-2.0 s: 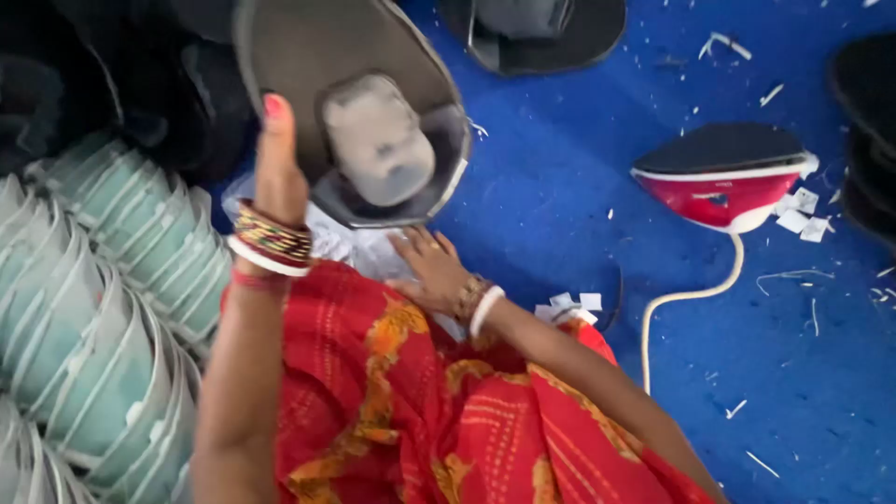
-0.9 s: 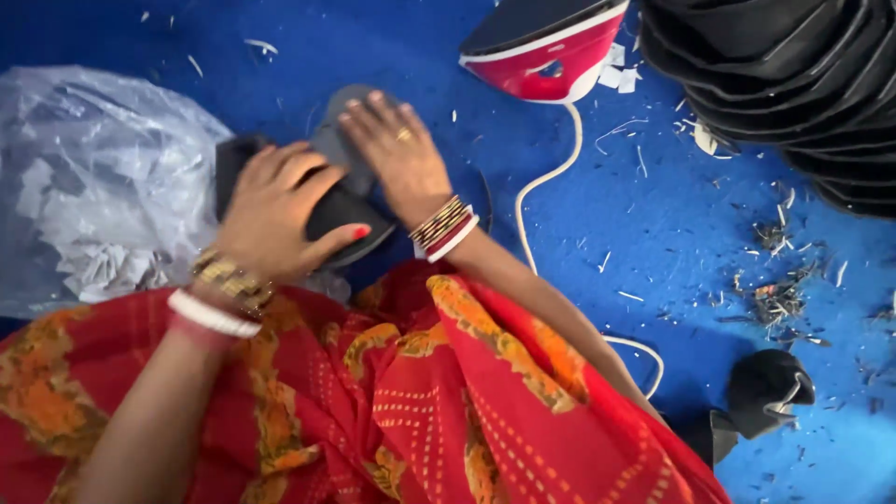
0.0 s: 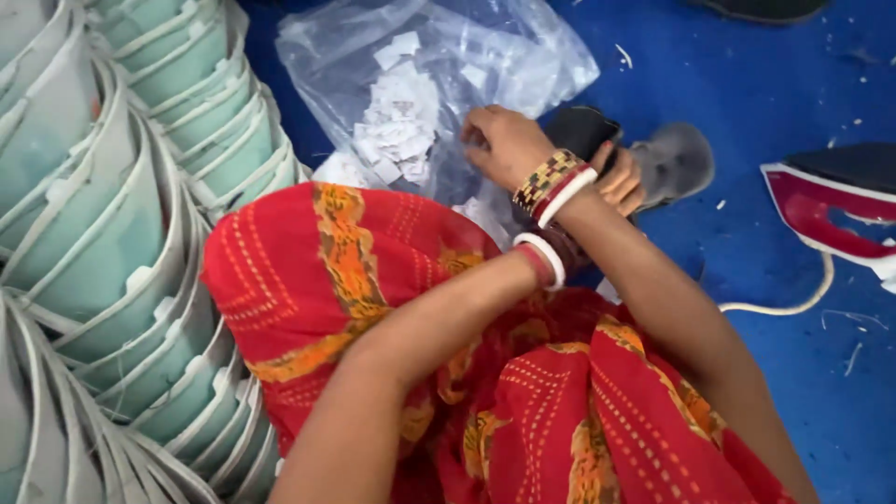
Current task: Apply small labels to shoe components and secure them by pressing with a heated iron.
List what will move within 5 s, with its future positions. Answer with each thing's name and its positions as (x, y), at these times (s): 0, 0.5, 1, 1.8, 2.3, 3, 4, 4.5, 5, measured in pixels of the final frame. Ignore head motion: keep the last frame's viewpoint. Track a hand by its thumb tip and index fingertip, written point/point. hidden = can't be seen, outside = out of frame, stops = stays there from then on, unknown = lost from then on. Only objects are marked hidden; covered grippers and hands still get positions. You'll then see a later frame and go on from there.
red and white electric iron: (843, 207) (843, 207) (843, 207) (843, 207) (843, 207) (843, 207) (886, 212) (738, 169) (745, 142)
black shoe upper with grey tongue: (623, 161) (625, 162) (623, 168) (628, 163) (614, 164) (609, 171) (613, 177) stops
clear plastic bag of labels: (427, 95) (436, 87) (385, 88) (406, 71) stops
small white label: hidden hidden hidden hidden hidden (690, 180) (700, 159) stops
left hand: (636, 221)/(639, 180) (648, 232)/(644, 179) (648, 234)/(642, 181) (644, 234)/(638, 181) (645, 233)/(656, 178) (650, 243)/(659, 183) (659, 241)/(688, 164) (659, 242)/(688, 160) (617, 252)/(646, 126)
right hand: (473, 150)/(470, 142) (442, 139)/(442, 64) (404, 100)/(375, 54) (453, 162)/(455, 151) (481, 163)/(475, 158) (705, 173)/(703, 160) (887, 235)/outside (720, 148)/(775, 149) (734, 122)/(784, 130)

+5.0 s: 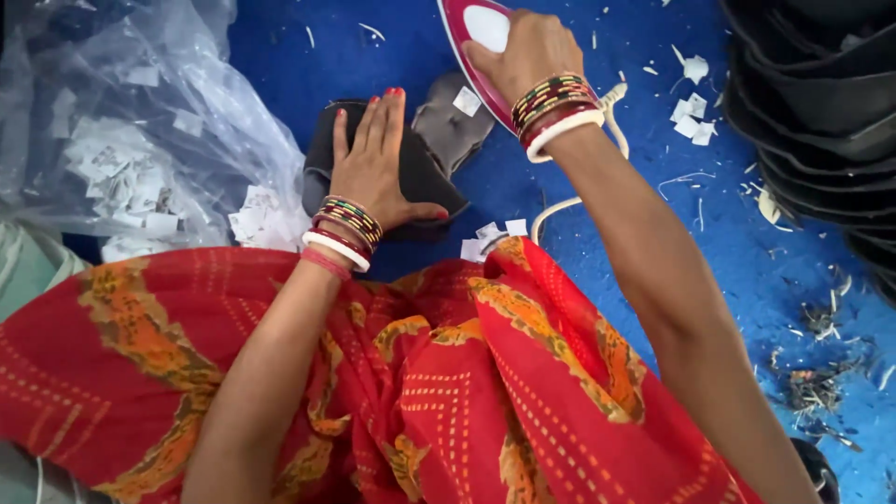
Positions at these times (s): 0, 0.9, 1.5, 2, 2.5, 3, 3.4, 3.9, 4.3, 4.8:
red and white electric iron: (515, 59) (492, 99) (592, 37) (601, 32) stops
black shoe upper with grey tongue: (392, 157) (384, 165) (409, 148) (522, 181) hidden hidden hidden hidden hidden hidden
black shoe upper with grey tongue: outside outside outside outside outside (392, 0) (389, 173) (387, 161) (392, 146) (397, 152)
left hand: (444, 217)/(396, 92) (450, 214)/(398, 88) (444, 215)/(428, 103) (553, 164)/(547, 135) outside outside (371, 169)/(368, 142) (425, 191)/(428, 147) (430, 209)/(423, 157) (444, 203)/(431, 145)
right hand: (468, 53)/(515, 40) (446, 94)/(494, 78) (649, 68)/(593, 64) (523, 232)/(562, 187) unknown

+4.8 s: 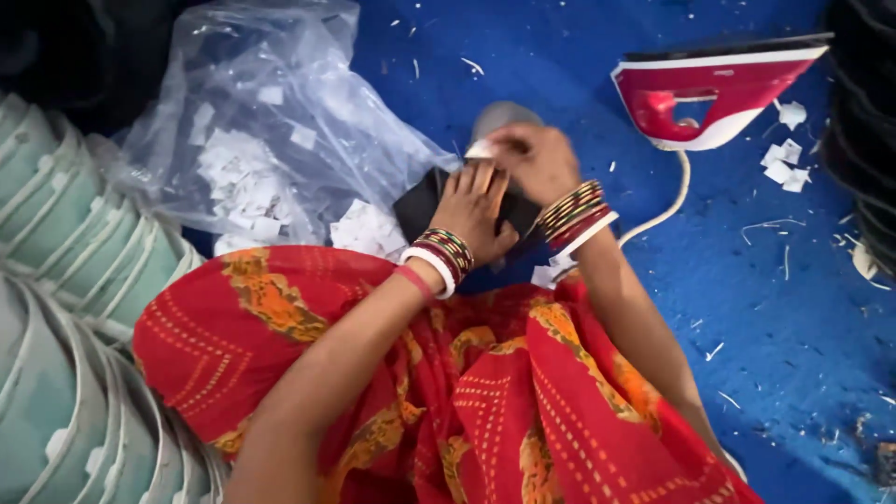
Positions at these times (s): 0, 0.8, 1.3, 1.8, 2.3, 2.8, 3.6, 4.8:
red and white electric iron: (711, 95) (711, 95) (638, 98) (539, 106) (526, 110) (522, 103) (617, 81) (660, 92)
black shoe upper with grey tongue: (473, 185) (480, 200) (478, 204) (470, 200) (468, 206) (469, 207) (490, 214) hidden
small white label: (480, 148) (512, 135) (513, 140) (497, 136) hidden hidden (512, 153) hidden
left hand: (513, 235)/(506, 181) (512, 213)/(501, 139) (514, 215)/(501, 143) (517, 217)/(497, 158) (509, 200)/(497, 168) (508, 202)/(495, 168) (511, 233)/(512, 189) outside
right hand: (488, 154)/(483, 145) (603, 171)/(637, 164) (615, 95)/(643, 84) (491, 116)/(527, 84) (472, 130)/(507, 100) (471, 132)/(503, 99) (691, 106)/(663, 84) (765, 357)/(773, 329)

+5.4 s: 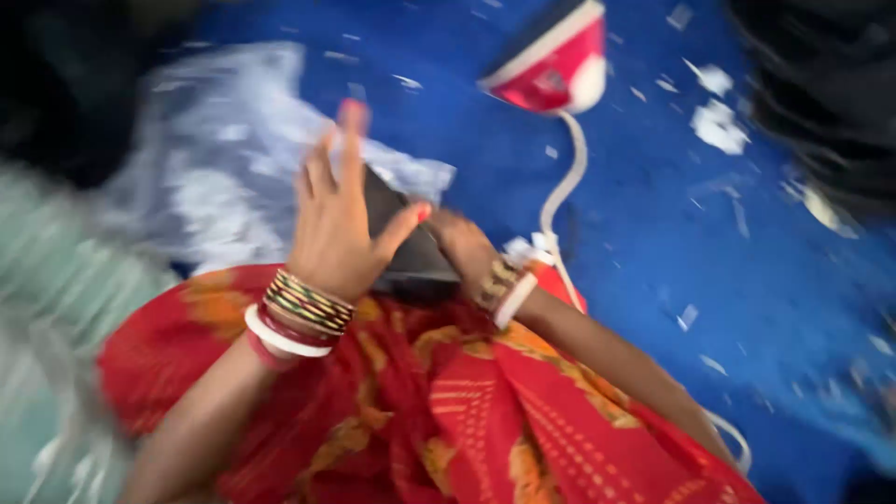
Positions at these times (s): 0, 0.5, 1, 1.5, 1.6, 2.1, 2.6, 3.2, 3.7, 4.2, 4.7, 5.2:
black shoe upper with grey tongue: (399, 238) (443, 205) (439, 222) (430, 212) (444, 207) (443, 219) (443, 216) (439, 218) (433, 227) stops
small white label: hidden hidden hidden hidden hidden hidden hidden (665, 287) (499, 187) (492, 176) (472, 173) (477, 171)
bunch of white labels: hidden hidden (163, 239) (215, 231) (335, 206) (648, 282) stops
left hand: (420, 213)/(387, 144) (416, 238)/(448, 205) (468, 240)/(464, 207) (482, 247)/(481, 210) (473, 237)/(474, 200) (471, 232)/(471, 197) (473, 225)/(470, 190) (471, 227)/(464, 192) (472, 231)/(464, 196) (477, 238)/(465, 186) (478, 243)/(471, 174) (483, 247)/(474, 176)
right hand: (434, 233)/(418, 189) (345, 237)/(330, 225) (196, 270)/(176, 263) (235, 222)/(227, 205) (347, 213)/(342, 193) (664, 285)/(666, 265) (640, 279)/(651, 276) (657, 292)/(665, 277) (514, 188)/(510, 180) (496, 173)/(487, 164) (478, 168)/(473, 161) (541, 146)/(575, 120)

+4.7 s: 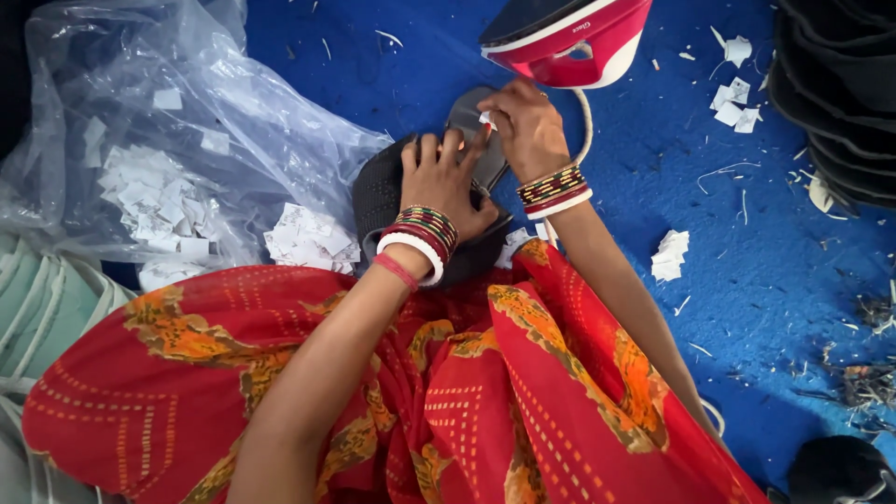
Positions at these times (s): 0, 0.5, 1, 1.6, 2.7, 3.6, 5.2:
red and white electric iron: (570, 42) (570, 42) (536, 97) (520, 87) (532, 88) hidden (574, 9)
left hand: (488, 204)/(485, 121) (493, 208)/(487, 123) (491, 208)/(485, 123) (490, 197)/(473, 157) (499, 197)/(480, 159) (450, 235)/(417, 109) outside
right hand: (492, 113)/(486, 104) (578, 90)/(624, 57) (489, 105)/(532, 56) (471, 101)/(510, 54) (476, 111)/(516, 70) unknown

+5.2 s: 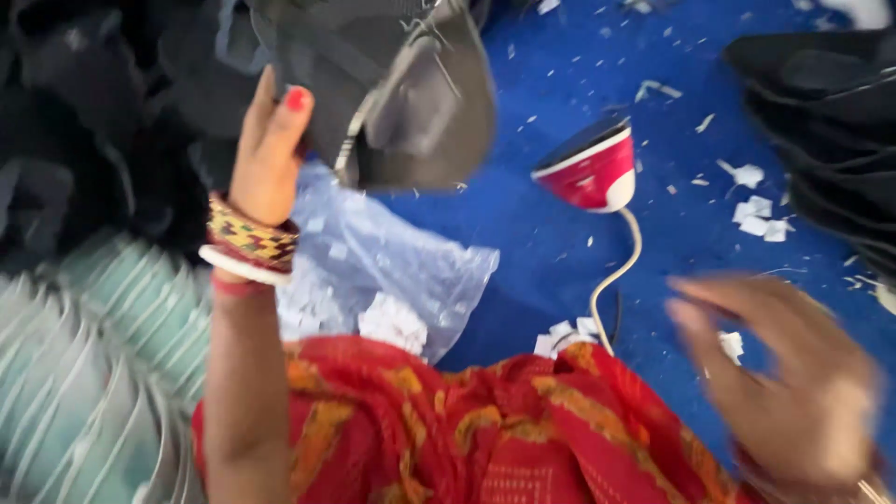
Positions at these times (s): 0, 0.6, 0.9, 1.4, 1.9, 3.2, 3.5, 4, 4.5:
red and white electric iron: (591, 168) (591, 168) (591, 168) (591, 168) (591, 168) (591, 168) (596, 166) (567, 209) (564, 212)
black shoe upper with grey tongue: (385, 87) (448, 351) (514, 317) (524, 267) (525, 270) (520, 284) (519, 287) stops
left hand: (315, 95)/(326, 63) (371, 218)/(387, 192) (520, 359)/(528, 313) (548, 323)/(531, 265) (544, 307)/(536, 264) (582, 317)/(550, 230) (580, 320)/(550, 229) (575, 315)/(542, 237) (558, 312)/(525, 255)
right hand: (696, 324)/(706, 299) (466, 308)/(453, 292) (535, 281)/(529, 283) (493, 266)/(499, 243) (420, 309)/(415, 306) (580, 232)/(592, 225) (611, 186)/(632, 168) (537, 213)/(565, 185) (531, 222)/(560, 197)

